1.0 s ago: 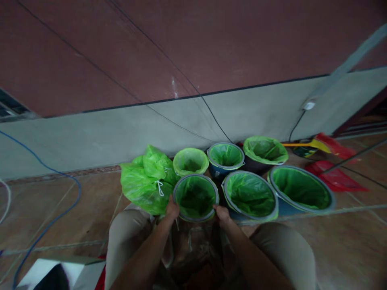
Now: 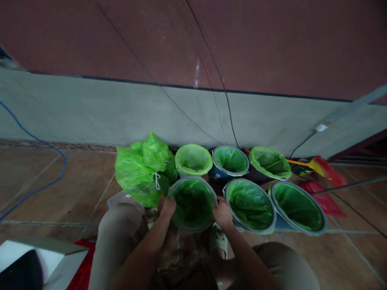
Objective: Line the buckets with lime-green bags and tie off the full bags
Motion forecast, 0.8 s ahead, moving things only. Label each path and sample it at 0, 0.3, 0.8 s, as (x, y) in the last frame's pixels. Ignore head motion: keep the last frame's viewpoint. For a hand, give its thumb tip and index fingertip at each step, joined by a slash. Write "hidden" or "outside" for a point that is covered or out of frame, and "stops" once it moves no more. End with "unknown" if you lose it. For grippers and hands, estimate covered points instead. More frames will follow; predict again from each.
right hand: (215, 205)/(217, 201) (203, 186)/(206, 181) (203, 185)/(204, 182)

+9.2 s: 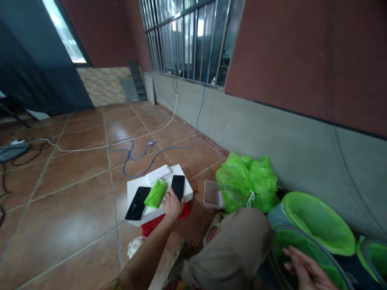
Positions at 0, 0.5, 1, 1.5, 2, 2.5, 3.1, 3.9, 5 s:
black smartphone: (178, 188) (184, 185) (226, 232) (216, 254) (219, 253) (219, 252) (225, 253) (246, 256) (249, 254)
left hand: (182, 198)/(170, 188) (183, 196)/(176, 194) (224, 282)/(205, 223) (201, 242)/(224, 264) (205, 246)/(229, 263) (209, 245)/(232, 263) (213, 246)/(236, 265) (234, 246)/(258, 269) (238, 247)/(257, 262)

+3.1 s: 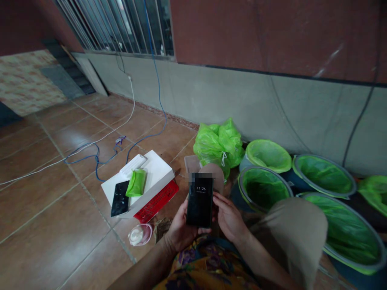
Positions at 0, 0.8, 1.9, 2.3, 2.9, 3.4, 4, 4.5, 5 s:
black smartphone: (200, 201) (216, 196) (218, 195) (219, 195) (218, 196) stops
left hand: (191, 201)/(209, 205) (207, 194)/(225, 201) (211, 193)/(226, 197) stops
right hand: (213, 197)/(209, 193) (230, 195)/(226, 192) (217, 206)/(220, 193) (227, 193)/(222, 192) (229, 193)/(221, 192) (229, 193)/(222, 193) (219, 203)/(220, 193) stops

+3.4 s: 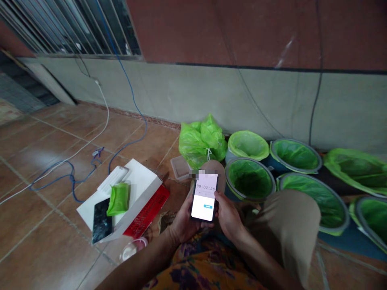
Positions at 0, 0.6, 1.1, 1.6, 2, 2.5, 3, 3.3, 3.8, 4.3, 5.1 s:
right hand: (214, 192)/(208, 194) (205, 205)/(205, 194) (206, 203)/(206, 192) stops

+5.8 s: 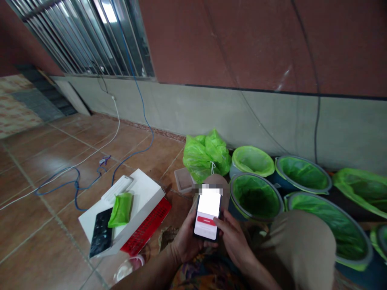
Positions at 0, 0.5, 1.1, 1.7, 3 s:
left hand: (200, 210)/(217, 215) (198, 210)/(216, 215) (196, 212)/(210, 212) stops
right hand: (214, 217)/(212, 207) (224, 208)/(221, 200) (222, 210)/(215, 199) (225, 210)/(220, 198) (222, 215)/(215, 202)

